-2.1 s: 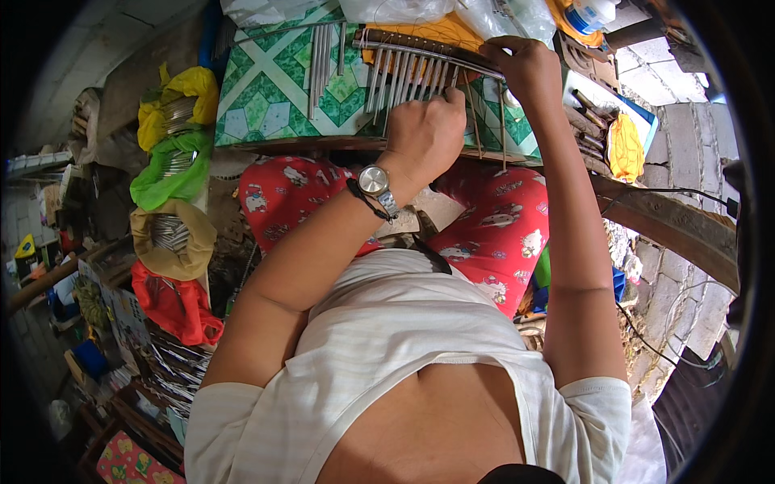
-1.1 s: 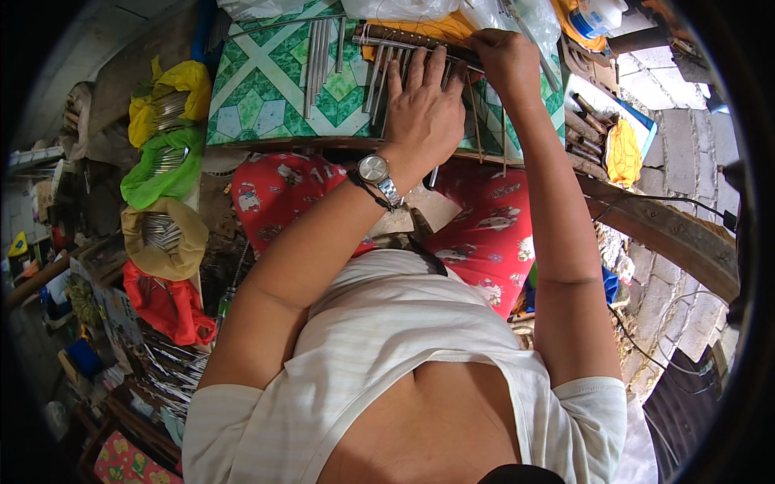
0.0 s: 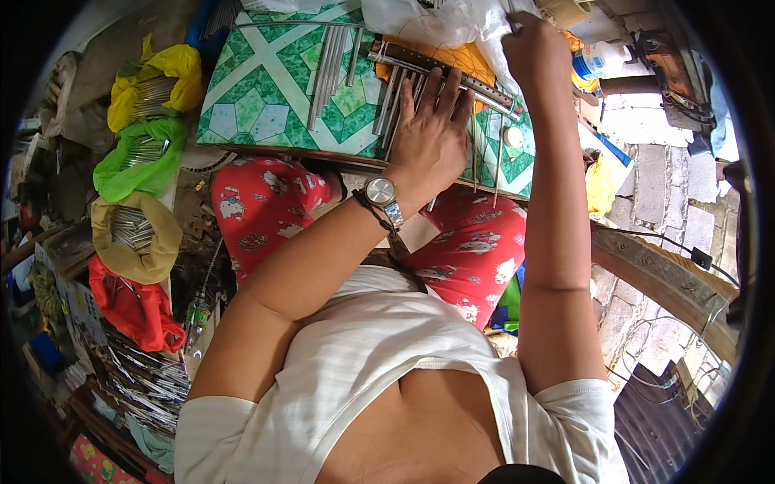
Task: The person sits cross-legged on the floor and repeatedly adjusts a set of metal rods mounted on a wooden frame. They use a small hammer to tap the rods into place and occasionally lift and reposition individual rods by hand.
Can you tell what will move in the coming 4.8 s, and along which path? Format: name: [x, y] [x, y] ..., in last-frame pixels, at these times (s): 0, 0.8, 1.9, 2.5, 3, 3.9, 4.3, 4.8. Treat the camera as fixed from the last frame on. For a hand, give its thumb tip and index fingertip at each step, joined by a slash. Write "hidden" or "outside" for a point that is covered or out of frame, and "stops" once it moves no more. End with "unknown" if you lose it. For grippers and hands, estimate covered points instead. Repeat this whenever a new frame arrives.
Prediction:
short wooden stick: [475, 151] [475, 151] [475, 151] [475, 151] [475, 151] [490, 207] [578, 188] [553, 148]
long thin wooden skewer: hidden [539, 162] [553, 66] [546, 37] [517, 73] stops
right hand: [509, 28]/[509, 20] [487, 103]/[488, 98] [489, 77]/[487, 74] [525, 69]/[528, 66] [493, 142]/[496, 141] [505, 238]/[503, 232] [542, 174]/[538, 175] [530, 141]/[529, 137]

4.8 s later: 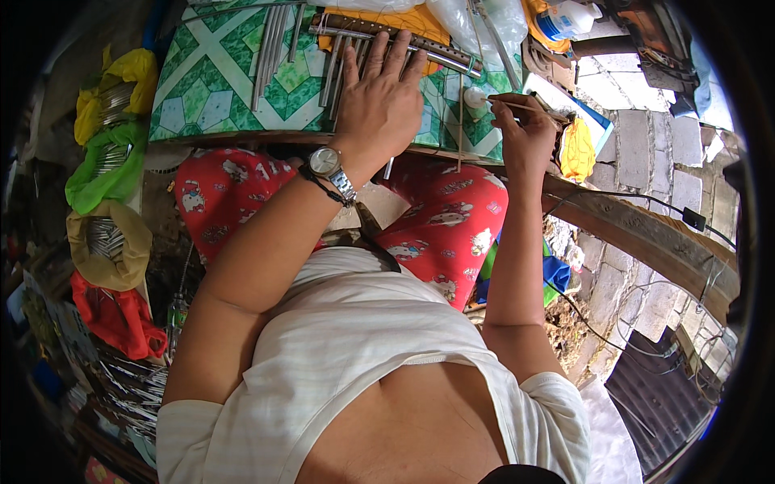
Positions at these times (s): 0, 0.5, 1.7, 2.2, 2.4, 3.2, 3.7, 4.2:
short wooden stick: [521, 106] [515, 104] [472, 40] [470, 40] [468, 41] [437, 37] [458, 14] [488, 38]
wooden bar with metal chime rods: [392, 48] [393, 49] [381, 45] [380, 46] [380, 46] [376, 45] [389, 47] [383, 48]
left hand: [412, 88]/[420, 52] [413, 87]/[420, 52] [411, 92]/[413, 63] [410, 92]/[411, 67] [412, 91]/[420, 57] stops
right hand: [496, 102]/[495, 98] [488, 100]/[490, 97] [445, 39]/[449, 37] [442, 39]/[446, 39] [440, 41]/[445, 41] [423, 36]/[430, 35] [432, 31]/[441, 30] [448, 55]/[457, 47]

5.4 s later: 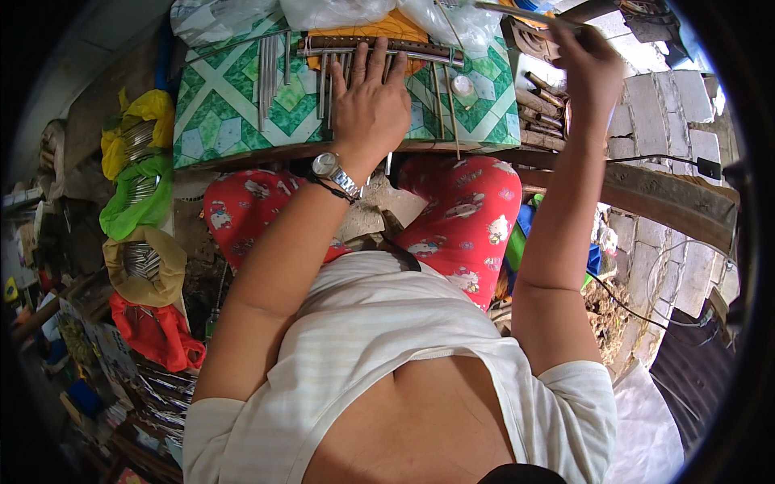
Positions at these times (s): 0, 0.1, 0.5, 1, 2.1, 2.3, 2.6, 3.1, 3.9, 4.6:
flat metal file: [521, 13] [573, 34] [579, 67] [419, 38] [407, 40] [405, 43] [421, 33] [405, 48] [461, 17] outside
left hand: [399, 88]/[400, 55] [399, 88]/[401, 54] [399, 86]/[399, 53] [397, 87]/[397, 54] [397, 87]/[395, 53] [397, 87]/[396, 53] [397, 88]/[396, 56] [397, 88]/[396, 56] [393, 72]/[396, 41] [378, 65]/[390, 36]
right hand: [559, 30]/[561, 26] [609, 39]/[607, 35] [568, 68]/[570, 69] [445, 96]/[451, 67] [425, 101]/[430, 63] [421, 103]/[425, 65] [423, 102]/[428, 66] [419, 105]/[423, 75] [475, 26]/[480, 24] [398, 156]/[406, 155]

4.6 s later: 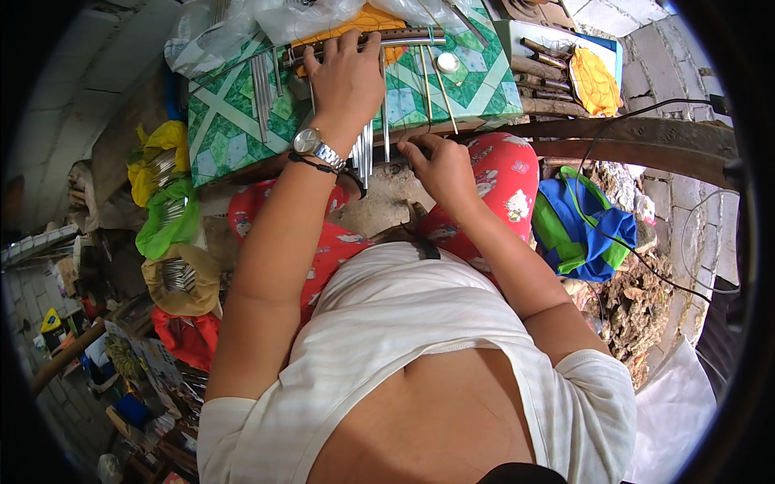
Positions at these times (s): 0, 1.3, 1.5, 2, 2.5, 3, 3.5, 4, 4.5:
flat metal file: [466, 22] [466, 22] [466, 22] [466, 22] [466, 22] [466, 22] [466, 22] [466, 22] outside
small silver blade: hidden outside outside [407, 26] [405, 30] [401, 30] hidden hidden hidden
wooden bar with metal chime rods: [361, 48] [357, 54] [357, 54] [349, 56] [349, 57] [350, 58] [347, 60] [359, 56] [357, 67]
left hand: [365, 60]/[370, 30] [401, 65]/[377, 33] stops
right hand: [401, 144]/[411, 143] outside [416, 10]/outside [406, 30]/[410, 24] [405, 29]/[408, 26] [402, 29]/[404, 26] [402, 31]/[404, 32] outside [477, 40]/[452, 25]

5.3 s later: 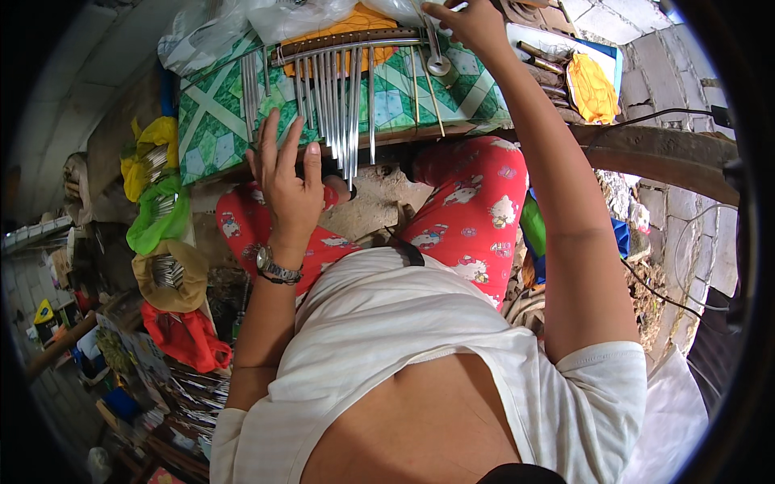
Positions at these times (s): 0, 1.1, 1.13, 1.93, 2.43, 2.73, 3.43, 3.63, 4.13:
short wooden stick: [414, 87] [414, 87] [414, 87] [414, 87] [414, 87] [414, 87] [418, 104] [420, 113] hidden
flat metal file: [432, 39] [454, 31] stops
left hand: [314, 147]/[303, 120] [292, 167]/[282, 143] [292, 167]/[282, 143] [280, 180]/[273, 158] [274, 187]/[267, 166] [286, 179]/[279, 158] [288, 181]/[282, 160] [283, 185]/[276, 163] [289, 181]/[284, 160]
right hand: [432, 11]/[453, 9] [415, 127]/[423, 124] [415, 131]/[422, 130] [413, 136]/[415, 130] [412, 166]/[406, 161] [411, 129]/[410, 124] [389, 174]/[397, 172] [386, 167]/[399, 157] [401, 128]/[411, 130]

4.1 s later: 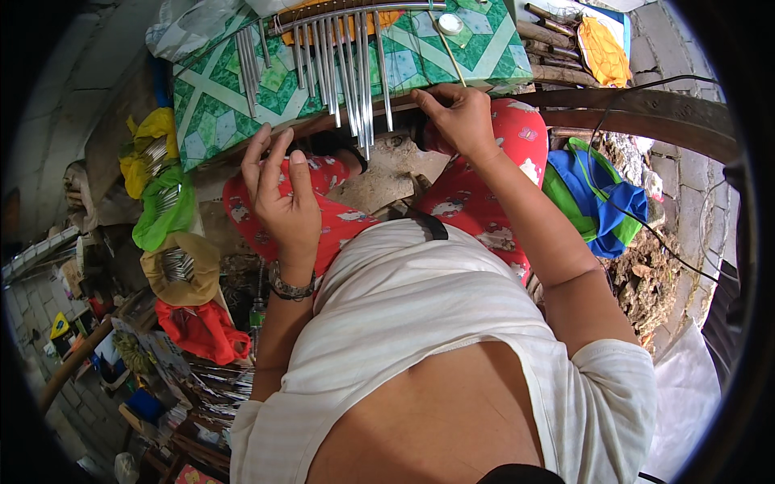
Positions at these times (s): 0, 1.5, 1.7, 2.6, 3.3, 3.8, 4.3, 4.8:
silver metal tube: [243, 75] [243, 75] [243, 75] [243, 75] [243, 75] [243, 75] [244, 61] [217, 64]
thin black thread: hidden [424, 67] [425, 72] [414, 115] [411, 115] [407, 99] [413, 34] [416, 42]
left hand: [298, 154]/[291, 132] [291, 162]/[284, 142] [293, 158]/[284, 137] [416, 73]/[405, 94] [417, 126]/[412, 139] [401, 120]/[394, 129] [245, 63]/[239, 62] [225, 70]/[213, 64]
right hand: [414, 92]/[424, 95] [383, 108]/[390, 108] [395, 120]/[400, 123] [404, 143]/[406, 145] [408, 50]/[385, 48] [413, 77]/[395, 70] [416, 77]/[409, 67] [476, 38]/[453, 31]

